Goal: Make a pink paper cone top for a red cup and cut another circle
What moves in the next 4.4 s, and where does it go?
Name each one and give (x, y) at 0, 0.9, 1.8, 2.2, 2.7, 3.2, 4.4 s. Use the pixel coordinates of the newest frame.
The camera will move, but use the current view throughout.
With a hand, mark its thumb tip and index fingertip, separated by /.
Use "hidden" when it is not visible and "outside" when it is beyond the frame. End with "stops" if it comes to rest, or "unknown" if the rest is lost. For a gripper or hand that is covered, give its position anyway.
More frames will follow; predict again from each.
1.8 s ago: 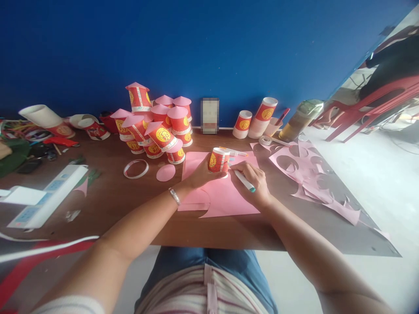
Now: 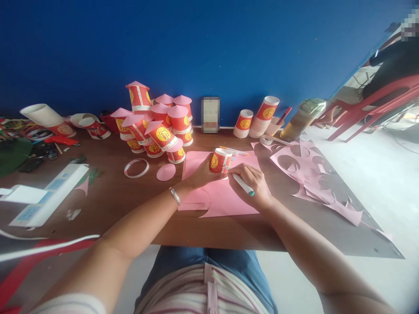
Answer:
red paper cup with gold emblem: (221, 161) (218, 157) (217, 155) (217, 154) (218, 155) (219, 157) (210, 151)
white marker with green end: (243, 184) (246, 179) (236, 174) (235, 172) (227, 179) (226, 181) (239, 152)
left hand: (232, 174)/(229, 158) (226, 168)/(227, 157) (220, 162)/(221, 153) (215, 158)/(220, 153) (220, 165)/(222, 160) (224, 169)/(223, 160) (219, 161)/(219, 150)
right hand: (233, 174)/(229, 176) (239, 169)/(232, 165) (233, 172)/(227, 161) (230, 171)/(226, 162) (229, 177)/(216, 174) (228, 178)/(215, 175) (226, 148)/(228, 150)

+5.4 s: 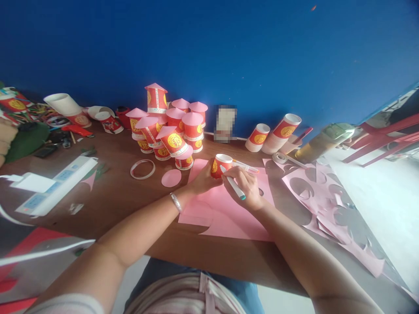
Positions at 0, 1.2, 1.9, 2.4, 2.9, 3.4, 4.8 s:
white marker with green end: (234, 184) (243, 181) (243, 184) (238, 191) (231, 187) (230, 189) (236, 189)
right hand: (228, 176)/(223, 178) (235, 172)/(232, 175) (234, 174)/(232, 178) (230, 179)/(225, 183) (227, 179)/(220, 177) (225, 181)/(220, 182) (231, 177)/(227, 181)

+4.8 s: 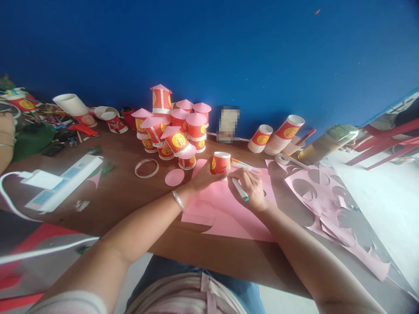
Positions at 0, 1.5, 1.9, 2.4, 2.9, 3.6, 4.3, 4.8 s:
white marker with green end: (239, 188) (235, 188) (239, 187) (242, 185) (241, 189) (239, 189) (240, 192) (242, 173)
right hand: (234, 176)/(230, 181) (230, 180)/(225, 181) (235, 177)/(230, 179) (238, 175)/(232, 178) (234, 177)/(229, 179) (233, 178)/(228, 180) (232, 179)/(227, 179) (239, 169)/(235, 164)

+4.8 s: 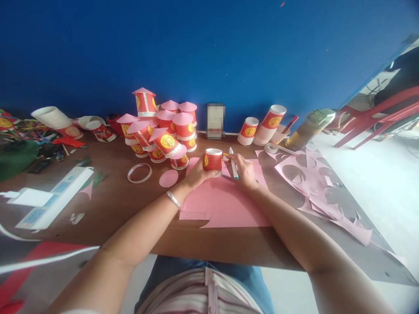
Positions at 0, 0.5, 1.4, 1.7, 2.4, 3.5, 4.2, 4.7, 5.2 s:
red paper cup with gold emblem: (213, 160) (216, 152) (221, 150) (221, 151) (219, 150) stops
left hand: (221, 172)/(217, 160) (224, 162)/(221, 153) (227, 159)/(224, 150) (227, 160)/(224, 150) (227, 159)/(225, 148) (218, 151)/(226, 151) (214, 155)/(218, 147) (219, 158)/(222, 151) (227, 161)/(227, 154)

